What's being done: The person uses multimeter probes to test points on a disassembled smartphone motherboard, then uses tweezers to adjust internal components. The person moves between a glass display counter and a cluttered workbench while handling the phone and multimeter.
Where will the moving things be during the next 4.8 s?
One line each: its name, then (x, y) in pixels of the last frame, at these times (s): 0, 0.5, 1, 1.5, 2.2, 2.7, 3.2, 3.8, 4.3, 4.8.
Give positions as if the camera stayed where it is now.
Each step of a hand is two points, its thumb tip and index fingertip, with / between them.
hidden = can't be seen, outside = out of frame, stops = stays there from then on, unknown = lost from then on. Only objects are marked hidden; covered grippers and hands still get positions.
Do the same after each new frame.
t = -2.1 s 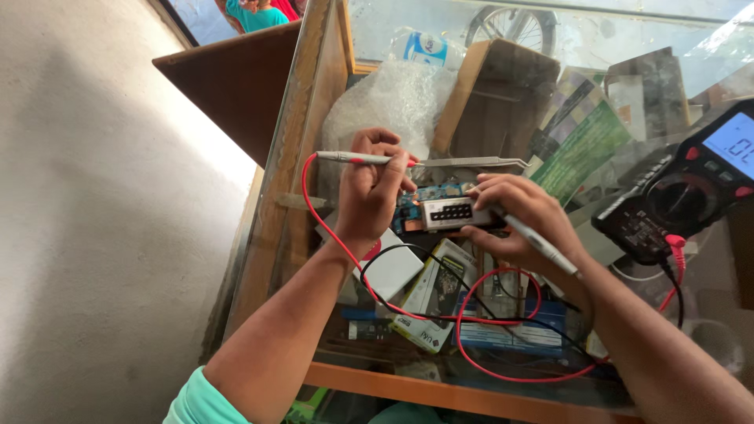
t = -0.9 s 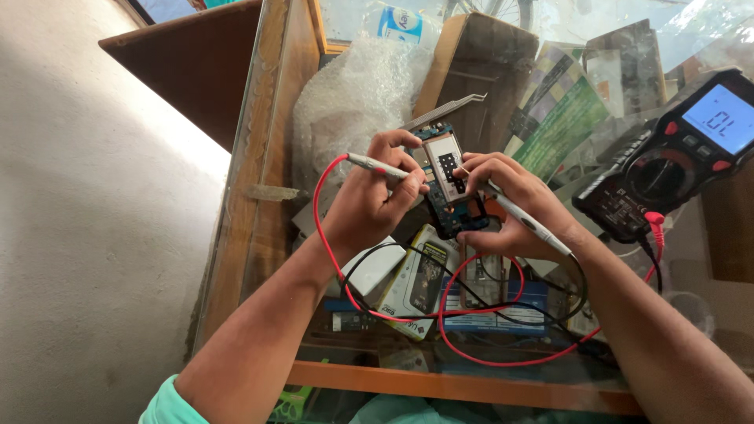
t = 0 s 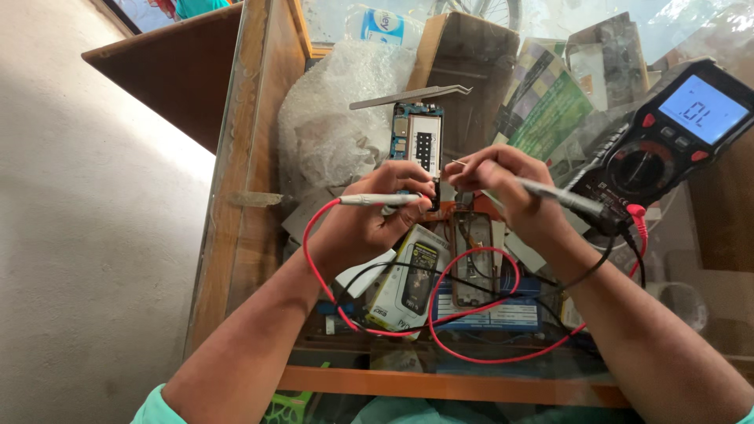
grey probe with red lead: (382, 199) (386, 197) (391, 196) (392, 195) (368, 190) (377, 188) (382, 188) stops
grey probe with black lead: (542, 191) (521, 203) (515, 203) (516, 205) (492, 207) (519, 192) (511, 200) (515, 203) (528, 187) (458, 169)
left hand: (423, 203)/(424, 178) (419, 204)/(423, 182) (424, 205)/(425, 182) (425, 206)/(425, 181) (414, 208)/(414, 193) (422, 204)/(425, 189) stops
right hand: (484, 166)/(466, 172) (457, 207)/(457, 205) (452, 209)/(452, 206) (451, 211)/(449, 206) (433, 213)/(426, 203) (442, 180)/(440, 174) (441, 200)/(444, 192) (442, 205)/(445, 202) (445, 163)/(459, 159) (437, 167)/(438, 150)

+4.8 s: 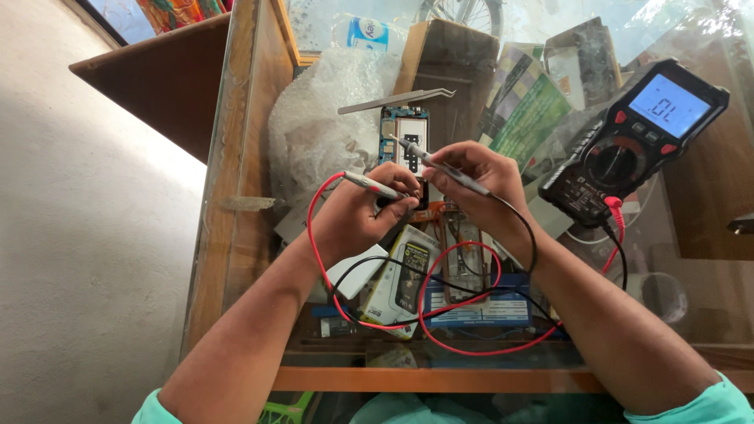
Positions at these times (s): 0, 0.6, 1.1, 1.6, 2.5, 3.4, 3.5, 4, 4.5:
grey probe with red lead: (375, 186) (362, 187) (359, 188) (369, 188) (348, 170) (347, 170) (344, 170) (350, 171) (351, 176)
grey probe with black lead: (445, 168) (438, 171) (432, 169) (461, 179) (503, 202) (496, 206) stops
left hand: (415, 203)/(417, 189) (408, 206)/(410, 191) (401, 208)/(401, 193) (409, 204)/(413, 190) (389, 157)/(383, 147) (384, 161)/(379, 150) stops
right hand: (426, 167)/(426, 151) (419, 167)/(415, 146) (418, 169)/(414, 149) (429, 165)/(432, 158) (438, 203)/(449, 200) (437, 208)/(450, 206) stops

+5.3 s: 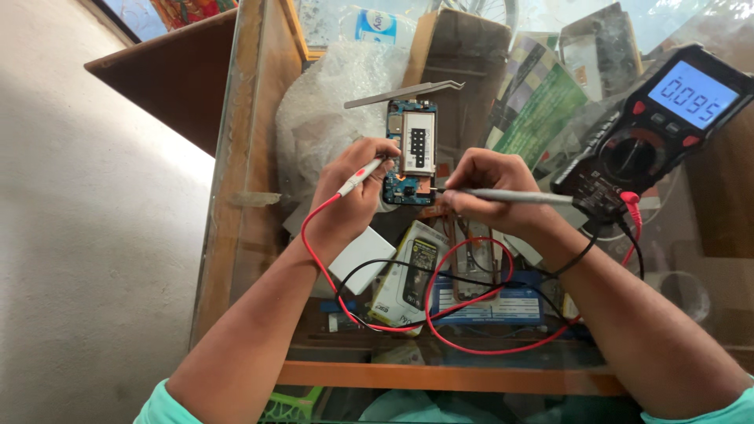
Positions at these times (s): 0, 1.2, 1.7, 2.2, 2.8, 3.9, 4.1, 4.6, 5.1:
grey probe with black lead: (509, 196) (484, 208) (464, 211) (487, 205) (471, 211) (466, 216) (487, 199) (495, 198) (482, 207)
right hand: (446, 195)/(452, 189) (428, 210)/(434, 201) (414, 209)/(427, 202) (430, 204)/(435, 194) (421, 214)/(426, 202) (415, 217)/(422, 203) (431, 202)/(431, 189) (435, 199)/(443, 189) (436, 204)/(439, 194)

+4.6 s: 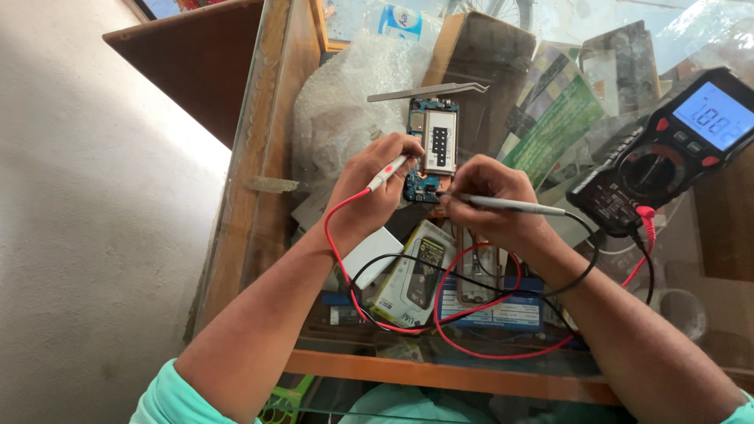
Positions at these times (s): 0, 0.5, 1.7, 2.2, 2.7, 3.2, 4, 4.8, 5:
grey probe with black lead: (507, 204) (492, 211) (479, 213) (492, 210) (489, 211) stops
right hand: (446, 200)/(454, 191) (446, 205)/(450, 195) (439, 206)/(444, 199) (444, 202)/(451, 197) (442, 203)/(448, 198) stops

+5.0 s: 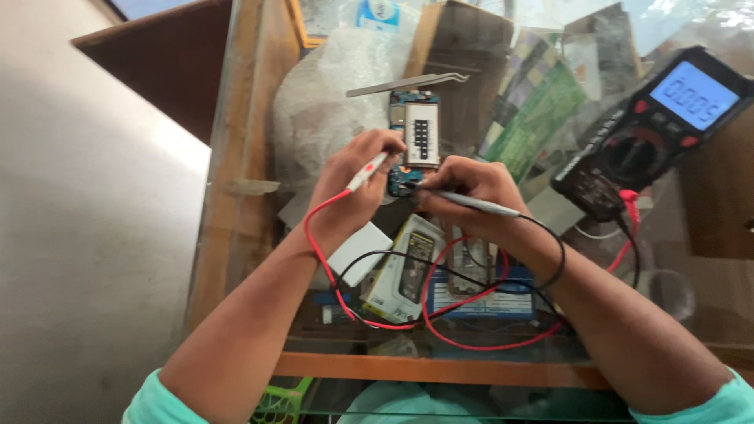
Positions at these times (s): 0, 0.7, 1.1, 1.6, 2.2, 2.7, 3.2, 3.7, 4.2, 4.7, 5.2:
grey probe with red lead: (368, 171) (372, 171) (371, 171) (371, 171) (370, 172) (365, 172) (368, 169) (371, 166) (370, 170) (353, 170) (351, 152)
grey probe with black lead: (471, 203) (475, 198) (473, 199) (481, 197) (480, 197) (474, 198) (508, 159) (482, 147) (475, 152) (458, 153) (454, 152)
left hand: (393, 155)/(398, 145) (396, 157)/(400, 145) (397, 156)/(399, 144) (395, 156)/(399, 145) (394, 158)/(398, 146) (392, 155)/(394, 147) (395, 153)/(399, 142) (395, 155)/(397, 140) (398, 155)/(397, 144) (385, 155)/(387, 142) (389, 142)/(389, 131)
right hand: (425, 199)/(430, 191) (428, 191)/(432, 187) (425, 192)/(429, 186) (433, 186)/(439, 185) (431, 188)/(438, 186) (422, 187)/(431, 185) (457, 144)/(453, 134) (417, 139)/(426, 136) (419, 145)/(429, 145) (399, 137)/(410, 135) (386, 131)/(399, 133)

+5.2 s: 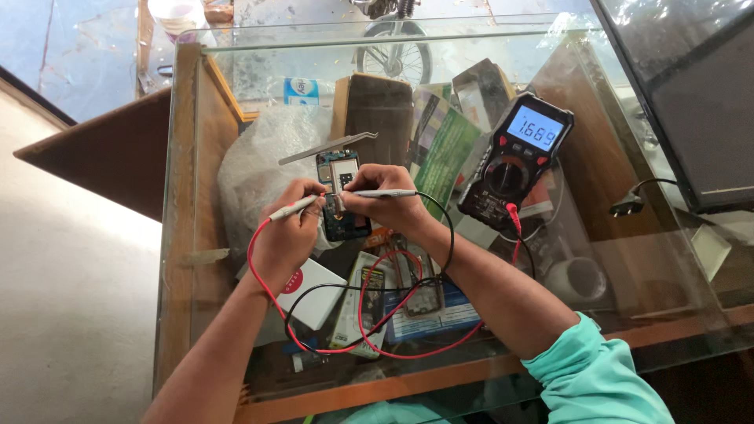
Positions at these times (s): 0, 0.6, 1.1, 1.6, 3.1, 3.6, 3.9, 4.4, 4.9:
grey probe with red lead: (295, 207) (298, 192) (301, 201) (296, 202) (302, 200) (297, 203) (300, 201) stops
grey probe with black lead: (379, 193) (389, 194) (401, 203) (393, 203) (392, 193) (384, 192) (391, 177) (380, 165) (386, 167)
right hand: (319, 186)/(331, 186) (335, 188)/(345, 187) (352, 203)/(360, 200) (345, 202)/(351, 199) (348, 187)/(349, 176) (338, 183)/(341, 175) (339, 171)/(344, 170) (322, 154)/(329, 150) (333, 157)/(340, 155)

